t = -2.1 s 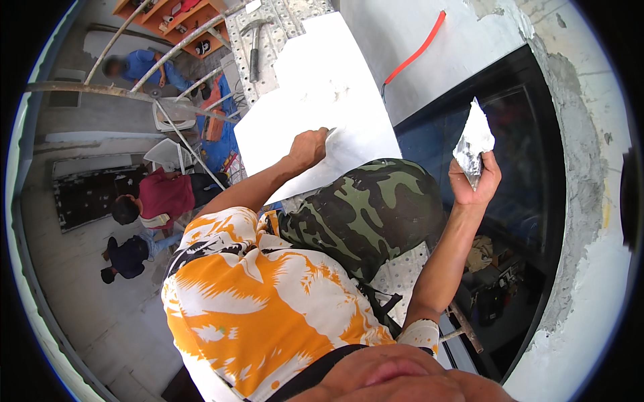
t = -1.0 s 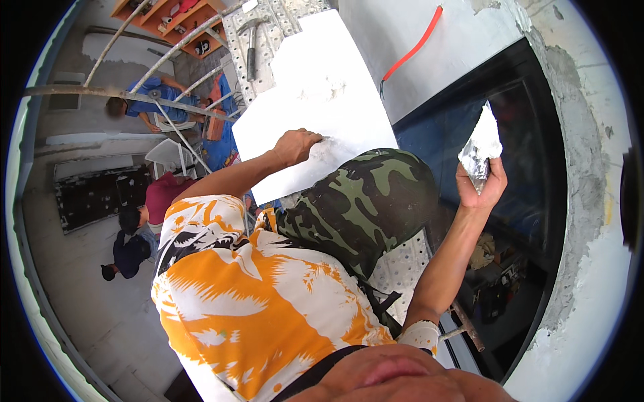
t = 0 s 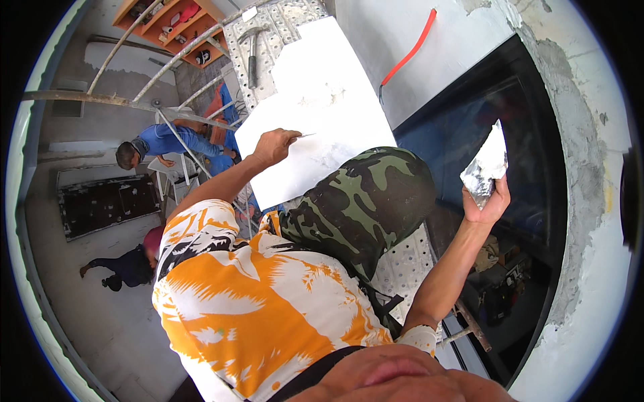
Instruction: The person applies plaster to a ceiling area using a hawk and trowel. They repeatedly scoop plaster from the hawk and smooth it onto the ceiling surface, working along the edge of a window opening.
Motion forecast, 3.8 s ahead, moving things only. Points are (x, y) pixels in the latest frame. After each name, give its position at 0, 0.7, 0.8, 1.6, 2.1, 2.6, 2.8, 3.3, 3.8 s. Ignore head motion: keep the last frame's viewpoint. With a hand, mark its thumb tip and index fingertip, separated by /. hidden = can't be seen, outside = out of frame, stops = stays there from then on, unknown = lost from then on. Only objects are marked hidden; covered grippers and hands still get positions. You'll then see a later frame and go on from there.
metal plastering scraper blade: (303, 135) (470, 101) (468, 107) (486, 154) (512, 184) (513, 217) (510, 217) (510, 191) (508, 177)
metal plastering scraper blade: (486, 164) (491, 138) (500, 147) (521, 217) (524, 247) (532, 301) (515, 294) (519, 291) (543, 261)
left hand: (290, 142)/(297, 134) (444, 122)/(473, 122) (441, 122)/(468, 124) (495, 126)/(506, 146) (523, 163)/(528, 175) (531, 197)/(528, 206) (529, 200)/(526, 210) (527, 171)/(524, 176) (525, 149)/(525, 159)
right hand: (504, 170)/(498, 150) (512, 138)/(503, 119) (522, 152)/(514, 132) (497, 230)/(532, 219) (506, 251)/(531, 245) (520, 305)/(536, 298) (508, 305)/(520, 292) (512, 296)/(525, 288) (538, 264)/(544, 256)

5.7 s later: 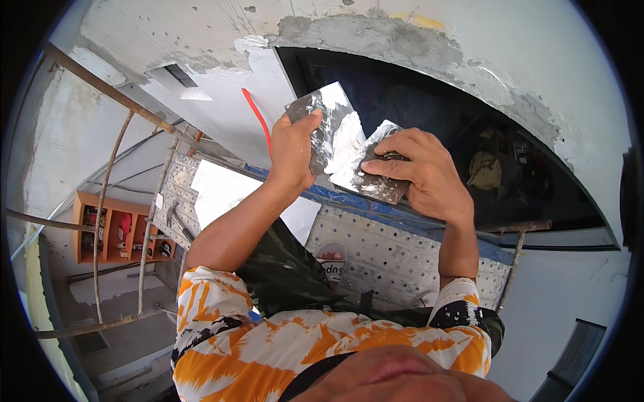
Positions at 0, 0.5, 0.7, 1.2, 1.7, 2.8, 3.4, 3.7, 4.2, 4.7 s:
metal plastering scraper blade: (327, 126) (296, 128) (279, 132) (291, 120) (295, 125) (302, 136) (308, 141) (317, 135) (324, 128) (331, 129)
metal plastering scraper blade: (370, 166) (402, 152) (460, 137) (528, 117) (525, 104) (510, 82) (456, 87) (461, 101) (420, 76) (430, 95)
left hand: (315, 111)/(321, 106) (277, 89)/(283, 83) (267, 91)/(277, 81) (270, 101)/(281, 95) (279, 107)/(290, 99) (284, 118)/(295, 109) (291, 121)/(303, 112) (300, 117)/(311, 108) (309, 110)/(319, 103) (317, 109)/(328, 102)
right hand: (414, 172)/(380, 163) (415, 159)/(401, 133) (467, 145)/(462, 117) (508, 119)/(529, 116) (503, 107)/(524, 105) (487, 86)/(513, 83) (448, 95)/(452, 78) (457, 107)/(468, 93) (406, 88)/(421, 69) (429, 103)/(433, 87)

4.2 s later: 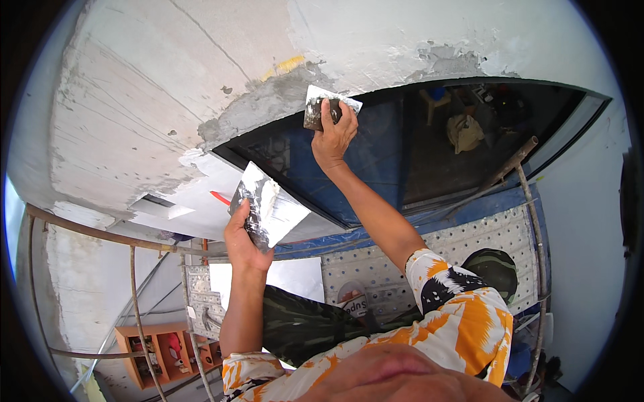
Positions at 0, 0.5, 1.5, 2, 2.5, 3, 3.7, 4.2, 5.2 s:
metal plastering scraper blade: (266, 207) (271, 205) (270, 199) (274, 193) (306, 187) (310, 204) (281, 202) (281, 206) (284, 212)
metal plastering scraper blade: (328, 108) (346, 118) (310, 198) (364, 116) (374, 170) (355, 196) (408, 54) (434, 75) (404, 83)
left hand: (245, 201)/(253, 189) (250, 197)/(259, 185) (256, 193)/(264, 185) (253, 183)/(262, 172) (279, 175)/(285, 168) (290, 187)/(297, 182) (260, 193)/(268, 182) (263, 197)/(269, 186) (265, 201)/(273, 190)
right hand: (325, 125)/(323, 102) (350, 125)/(342, 111) (317, 210)/(298, 196) (380, 112)/(370, 109) (387, 177)/(369, 170) (376, 192)/(349, 200) (396, 66)/(422, 53) (439, 90)/(426, 68) (407, 94)/(399, 70)

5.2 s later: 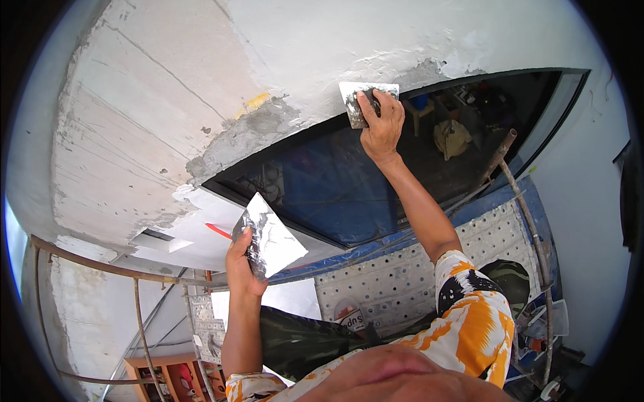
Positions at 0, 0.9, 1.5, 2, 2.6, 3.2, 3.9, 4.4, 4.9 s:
metal plastering scraper blade: (267, 237) (266, 239) (264, 242) (265, 239) (259, 208) (299, 214) (273, 205) (326, 226) (293, 209)
metal plastering scraper blade: (367, 103) (286, 114) (366, 57) (296, 156) (347, 186) (385, 172) (342, 204) (360, 178) (327, 212)
left hand: (247, 229)/(255, 218) (246, 232)/(253, 223) (243, 235)/(252, 224) (244, 232)/(254, 220) (227, 219)/(235, 198) (293, 240)/(293, 217) (277, 242)/(263, 205) (320, 248)/(321, 226) (275, 204)/(289, 191)
right hand: (372, 112)/(359, 91) (286, 135)/(282, 107) (355, 81)/(370, 58) (309, 166)/(297, 148) (351, 188)/(340, 183) (398, 167)/(381, 160) (357, 187)/(339, 183) (372, 169)/(358, 164) (346, 212)/(321, 204)

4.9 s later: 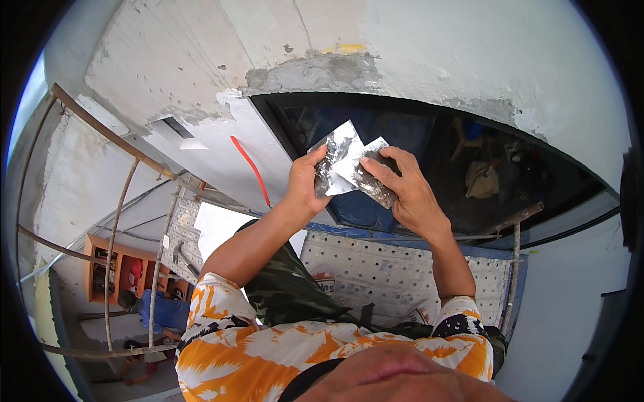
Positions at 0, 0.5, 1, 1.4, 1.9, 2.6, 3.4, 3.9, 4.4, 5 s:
metal plastering scraper blade: (335, 156) (331, 149) (331, 146) (331, 150) (324, 138) (320, 155) (265, 156) (262, 165) (271, 170) (269, 170)
metal plastering scraper blade: (369, 173) (396, 165) (394, 162) (389, 150) (393, 174) (377, 172) (489, 106) (494, 106) (452, 109) (466, 98)
left hand: (322, 143)/(339, 139) (308, 135)/(317, 128) (305, 132)/(317, 124) (311, 135)/(326, 130) (298, 130)/(311, 121) (309, 140)/(314, 137) (249, 140)/(259, 133) (245, 148)/(257, 141) (254, 152)/(265, 145) (251, 152)/(262, 146)
right hand: (384, 182)/(369, 163) (410, 160)/(399, 157) (391, 174)/(388, 161) (385, 166)/(384, 145) (405, 175)/(401, 168) (395, 183)/(368, 168) (472, 113)/(489, 108) (472, 114)/(492, 109) (431, 108)/(451, 102) (447, 98)/(471, 95)

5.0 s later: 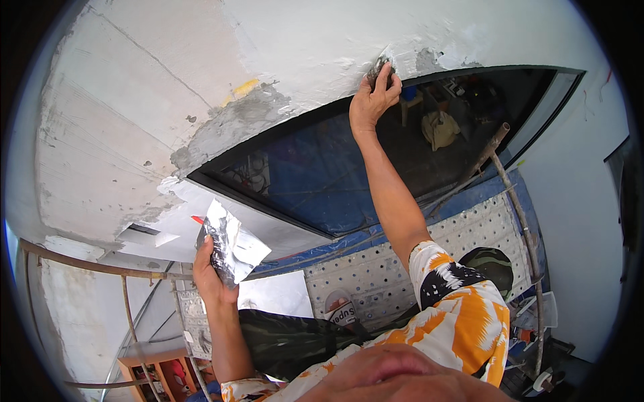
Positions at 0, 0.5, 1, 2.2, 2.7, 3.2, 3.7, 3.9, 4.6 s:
metal plastering scraper blade: (231, 244) (244, 223) (279, 235) (283, 212) (260, 216) (234, 235) (258, 231) (261, 236) (266, 222)
metal plastering scraper blade: (381, 70) (281, 156) (281, 171) (333, 199) (292, 228) (279, 216) (286, 215) (289, 221) (307, 224)
left hand: (207, 238)/(214, 226) (219, 222)/(229, 207) (258, 219)/(264, 210) (279, 231)/(280, 215) (245, 214)/(258, 205) (232, 221)/(242, 228) (241, 213)/(270, 199) (242, 217)/(266, 201) (261, 246)/(252, 228)
right hand: (364, 81)/(385, 64) (300, 156)/(284, 156) (286, 191)/(283, 157) (340, 180)/(322, 179) (308, 245)/(284, 230) (291, 202)/(275, 209) (291, 204)/(278, 203) (295, 210)/(283, 213) (322, 207)/(305, 209)

